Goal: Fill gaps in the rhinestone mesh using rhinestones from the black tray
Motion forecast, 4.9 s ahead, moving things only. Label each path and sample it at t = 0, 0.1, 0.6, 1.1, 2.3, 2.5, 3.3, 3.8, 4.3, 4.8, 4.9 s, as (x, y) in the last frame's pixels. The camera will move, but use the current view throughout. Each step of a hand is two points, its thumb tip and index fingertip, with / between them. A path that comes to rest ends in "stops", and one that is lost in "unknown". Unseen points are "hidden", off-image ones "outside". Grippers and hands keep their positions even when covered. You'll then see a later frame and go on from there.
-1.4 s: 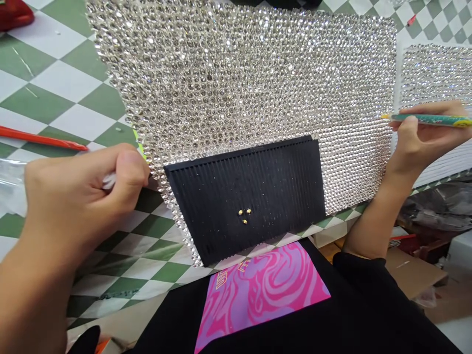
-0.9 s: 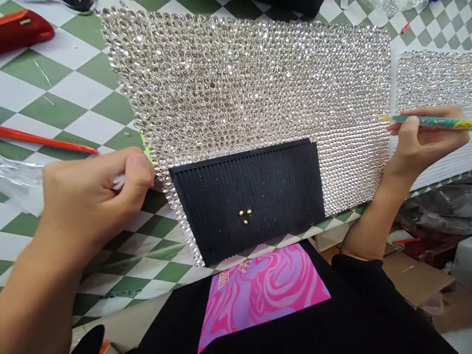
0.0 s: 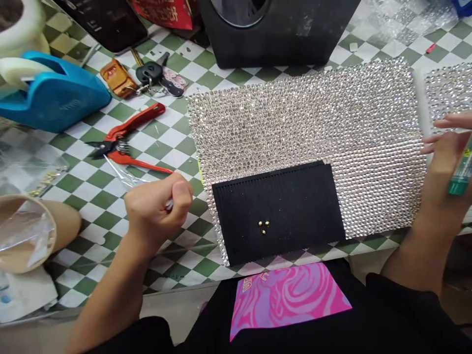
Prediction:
green rhinestone picker pen: hidden hidden (451, 158) (447, 146) hidden hidden (455, 154) (329, 240) (323, 244) (318, 245) (321, 241)
crumpled white tissue: (170, 204) (170, 203) (185, 195) (187, 194) (181, 180) (175, 179) (186, 170) (186, 178) (191, 178) (198, 176) (198, 177)
left hand: (181, 183)/(185, 204) (179, 182)/(184, 204) (192, 177)/(190, 196) (192, 177)/(193, 194) (196, 174)/(178, 169) (192, 175)/(177, 162) (190, 170)/(200, 165) (196, 172)/(196, 164) (199, 173)/(201, 167) (203, 173)/(207, 166) (203, 173)/(208, 166)

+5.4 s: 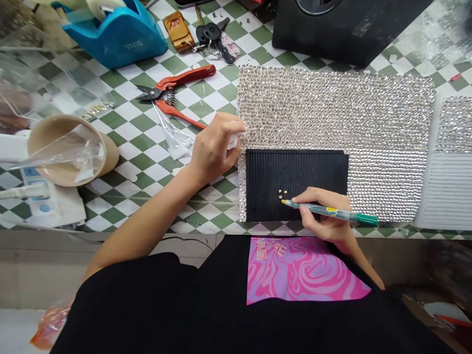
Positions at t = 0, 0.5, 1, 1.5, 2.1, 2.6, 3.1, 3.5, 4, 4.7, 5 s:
green rhinestone picker pen: (330, 211) (328, 208) outside outside outside (337, 208) (339, 208) (347, 206) (370, 188) outside outside
small gold-backed rhinestone: (280, 198) (281, 196) (425, 145) (416, 148) hidden hidden hidden hidden hidden hidden hidden
small gold-backed rhinestone: (285, 192) (285, 192) (285, 192) (285, 192) (285, 192) (285, 192) (290, 193) (297, 192) (310, 184) (428, 148) hidden
left hand: (235, 139)/(244, 131) (236, 139)/(244, 133) (237, 139)/(248, 127) (232, 141)/(245, 119) (234, 140)/(248, 120) (236, 139)/(247, 127) (237, 139)/(247, 129) (236, 139)/(247, 129) (236, 139)/(247, 130) (235, 136)/(244, 125) (235, 136)/(243, 125)
right hand: (300, 206)/(293, 207) (300, 205)/(293, 204) (458, 152)/(459, 155) (458, 142)/(442, 152) (471, 149)/(464, 151) (305, 202)/(300, 200) (307, 200)/(301, 200) (314, 197)/(308, 198) (339, 180)/(331, 173) (456, 152)/(457, 156) (441, 160)/(437, 157)

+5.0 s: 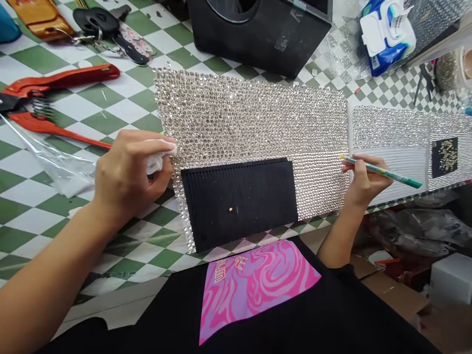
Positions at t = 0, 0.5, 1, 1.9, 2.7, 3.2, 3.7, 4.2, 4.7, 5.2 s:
green rhinestone picker pen: (381, 171) (340, 176) (339, 177) (303, 203) (317, 197) (323, 203) (384, 178) (374, 169) (372, 170) (285, 225)
small silver rhinestone: hidden hidden hidden hidden (285, 181) (284, 181) (349, 153) (344, 149) hidden hidden
right hand: (357, 159)/(355, 156) (331, 164)/(332, 159) (331, 164)/(330, 161) (293, 187)/(289, 185) (298, 185)/(301, 175) (297, 192)/(295, 188) (357, 162)/(359, 158) (350, 154)/(355, 147) (353, 153)/(356, 154) (256, 219)/(251, 216)

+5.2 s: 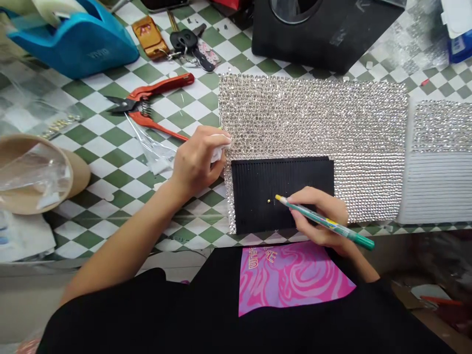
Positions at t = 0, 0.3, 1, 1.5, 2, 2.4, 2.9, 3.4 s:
green rhinestone picker pen: (324, 221) (314, 222) (315, 223) (315, 222) (419, 200) (448, 176) (450, 176) (432, 172)
small gold-backed rhinestone: (268, 201) (268, 201) (270, 202) (271, 201) (357, 169) (400, 152) hidden hidden
right hand: (293, 212)/(290, 207) (284, 212)/(281, 211) (285, 212)/(279, 212) (287, 211)/(281, 212) (375, 180)/(376, 176) (420, 159)/(417, 151) (422, 156)/(423, 148) (419, 154)/(428, 148)

